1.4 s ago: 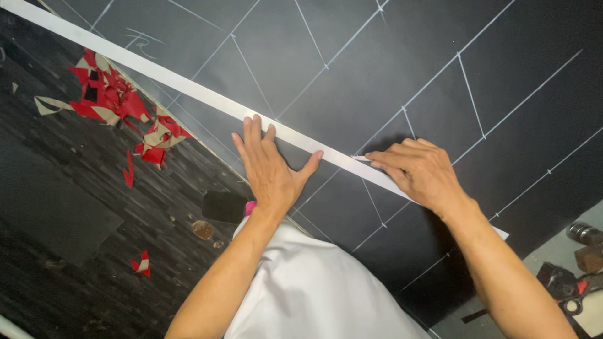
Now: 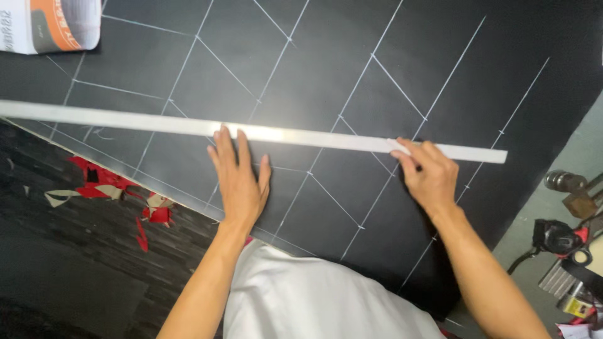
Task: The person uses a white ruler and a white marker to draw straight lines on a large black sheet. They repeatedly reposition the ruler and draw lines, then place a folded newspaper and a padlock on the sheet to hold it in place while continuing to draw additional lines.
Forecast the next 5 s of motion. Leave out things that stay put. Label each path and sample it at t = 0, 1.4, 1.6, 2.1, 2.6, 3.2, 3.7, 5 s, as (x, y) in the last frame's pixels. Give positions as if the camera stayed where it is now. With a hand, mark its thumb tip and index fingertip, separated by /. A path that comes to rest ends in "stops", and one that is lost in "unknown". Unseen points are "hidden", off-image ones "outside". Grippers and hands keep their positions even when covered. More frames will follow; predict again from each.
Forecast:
long white ruler: (250, 133) (269, 103) (269, 102) (263, 100) (256, 99) (239, 105) (234, 102) (268, 49)
white marker pen: (401, 149) (412, 133) (412, 132) (410, 132) (406, 135) (354, 111) (344, 105) (435, 87)
left hand: (266, 158)/(239, 132) (277, 127)/(246, 96) (277, 128)/(245, 96) (276, 126)/(244, 95) (300, 117)/(235, 95) (299, 120)/(223, 100) (300, 117)/(221, 97) (300, 55)/(215, 35)
right hand: (394, 154)/(399, 140) (404, 137)/(412, 124) (403, 134)/(411, 122) (403, 134)/(411, 121) (401, 139)/(408, 126) (364, 115)/(361, 108) (351, 108)/(341, 101) (423, 77)/(433, 64)

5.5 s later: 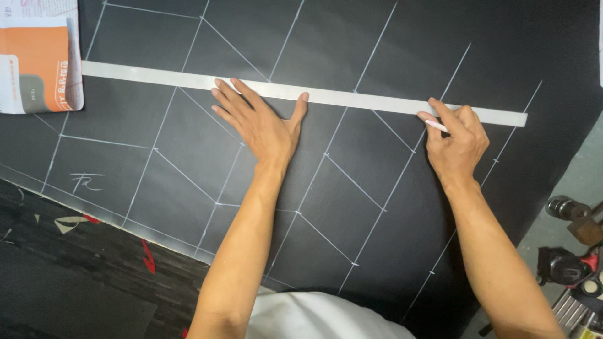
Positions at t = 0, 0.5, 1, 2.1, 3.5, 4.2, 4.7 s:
long white ruler: (283, 91) (284, 90) (285, 86) (276, 88) (268, 98) (257, 98) (269, 93)
white marker pen: (436, 125) (437, 128) (438, 124) (362, 93) (533, 143) (489, 108) (486, 120)
left hand: (306, 95)/(229, 79) (309, 95)/(232, 78) (310, 92)/(231, 73) (313, 98)/(236, 79) (306, 110)/(260, 86) (321, 109)/(255, 101) (334, 113)/(264, 97)
right hand: (421, 113)/(432, 100) (421, 116)/(433, 107) (424, 112)/(435, 104) (370, 91)/(363, 88) (525, 142)/(535, 130) (483, 111)/(481, 99) (478, 123)/(478, 110)

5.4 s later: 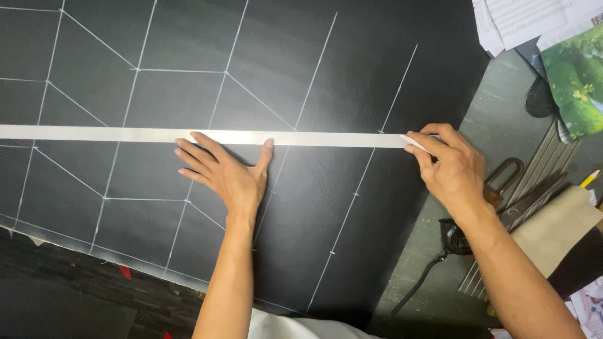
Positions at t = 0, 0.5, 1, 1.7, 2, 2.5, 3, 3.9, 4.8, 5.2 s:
long white ruler: (200, 137) (201, 139) (199, 140) (198, 141) (195, 140) (200, 141) (203, 142) (175, 154) (201, 158) (198, 155)
white marker pen: (416, 144) (418, 146) (418, 145) (419, 146) (387, 125) (304, 132) (340, 128) (414, 121) (383, 140) (305, 142)
left hand: (272, 145)/(191, 137) (277, 146)/(192, 139) (277, 147)/(191, 142) (277, 146)/(193, 141) (279, 144)/(194, 141) (281, 146)/(198, 142) (281, 146)/(196, 144) (285, 155)/(239, 136) (378, 189)/(360, 154) (379, 189)/(361, 153)
right hand: (408, 149)/(409, 135) (406, 149)/(407, 136) (406, 146)/(405, 136) (406, 147)/(407, 137) (397, 128)/(391, 120) (318, 128)/(304, 128) (385, 135)/(376, 136) (411, 113)/(403, 101) (398, 140)/(385, 136) (312, 139)/(306, 136)

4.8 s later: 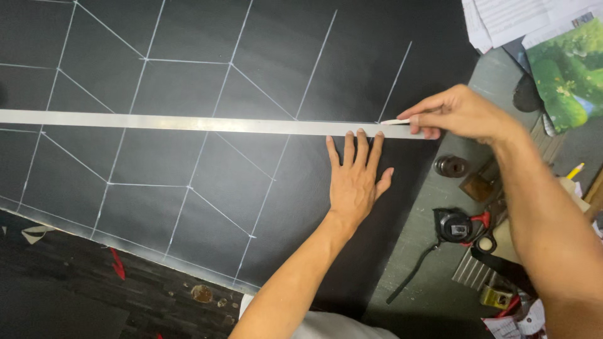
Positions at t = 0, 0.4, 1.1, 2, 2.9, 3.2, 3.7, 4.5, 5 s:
long white ruler: (212, 124) (208, 121) (203, 123) (211, 149) (219, 148) (217, 150) stops
white marker pen: (399, 121) (322, 116) (441, 119) (423, 153) (423, 159) (422, 160) (417, 166) (331, 149) (423, 155)
left hand: (391, 171)/(378, 133) (392, 171)/(378, 132) (270, 145)/(259, 118) (265, 162)/(259, 148) (269, 161)/(264, 147) (269, 160)/(264, 147) (275, 165)/(263, 152) stops
right hand: (415, 122)/(401, 118) (331, 114)/(323, 111) (428, 145)/(432, 127) (420, 175)/(418, 165) (418, 180)/(416, 169) (417, 181)/(416, 170) (421, 166)/(410, 159) (327, 145)/(326, 144) (414, 167)/(410, 157)

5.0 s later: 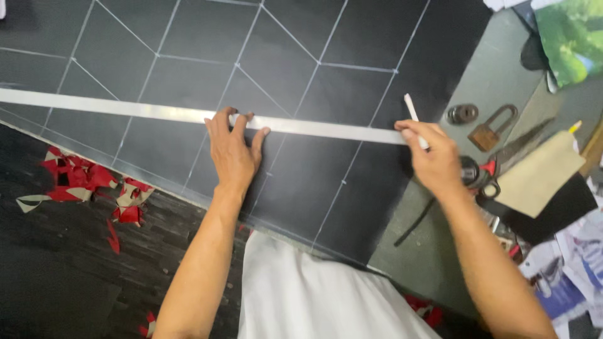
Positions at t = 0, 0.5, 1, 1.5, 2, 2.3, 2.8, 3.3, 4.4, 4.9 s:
long white ruler: (200, 116) (210, 167) (204, 172) (203, 173) (202, 173) (201, 172) (190, 176) (159, 186) (258, 215) (250, 93)
white marker pen: (415, 120) (400, 175) (404, 176) (403, 176) (402, 175) (400, 172) (382, 173) (352, 170) (376, 187) (397, 231)
left hand: (266, 131)/(250, 117) (267, 180)/(255, 163) (267, 178)/(256, 164) (266, 178)/(255, 165) (265, 181)/(254, 169) (264, 181)/(254, 168) (263, 181)/(253, 170) (264, 184)/(252, 169) (283, 193)/(271, 189) (372, 223)/(373, 210)
right hand: (404, 132)/(401, 122) (392, 195)/(391, 185) (394, 195)/(393, 186) (394, 195)/(393, 186) (393, 195)/(391, 186) (391, 194)/(390, 184) (383, 182)/(375, 167) (349, 168)/(343, 167) (367, 210)/(368, 195) (390, 244)/(388, 227)

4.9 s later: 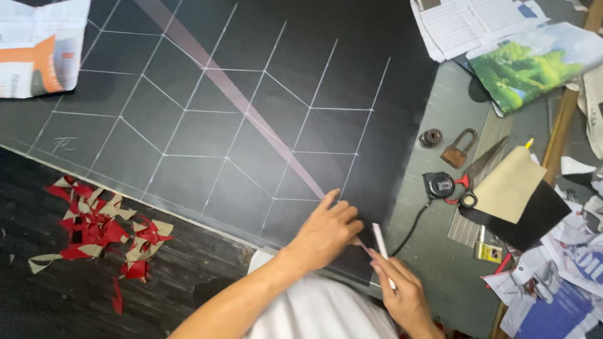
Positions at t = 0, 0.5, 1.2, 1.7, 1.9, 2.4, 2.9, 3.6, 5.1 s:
long white ruler: (236, 99) (349, 119) (294, 107) (294, 107) (294, 107) (294, 107) (294, 107) (294, 107) (309, 66)
white marker pen: (383, 254) (411, 259) (295, 207) (215, 193) (219, 201) (245, 187) (333, 230) (349, 235) (381, 181)
folded orange and white newspaper: (38, 45) (38, 45) (38, 45) (38, 45) (38, 45) (38, 45) (38, 45) (38, 45) outside
left hand: (357, 244)/(356, 231) (333, 242)/(337, 227) (207, 198)/(195, 158) (197, 197)/(185, 146) (198, 196)/(185, 145) (199, 195)/(187, 143) (201, 191)/(187, 141) (203, 185)/(188, 136) (76, 65)/(76, 51)
right hand: (379, 268)/(374, 251) (394, 272)/(407, 260) (282, 200)/(290, 202) (207, 189)/(206, 183) (209, 196)/(209, 188) (235, 178)/(237, 173) (323, 217)/(328, 209) (340, 224)/(342, 218) (370, 169)/(377, 162)

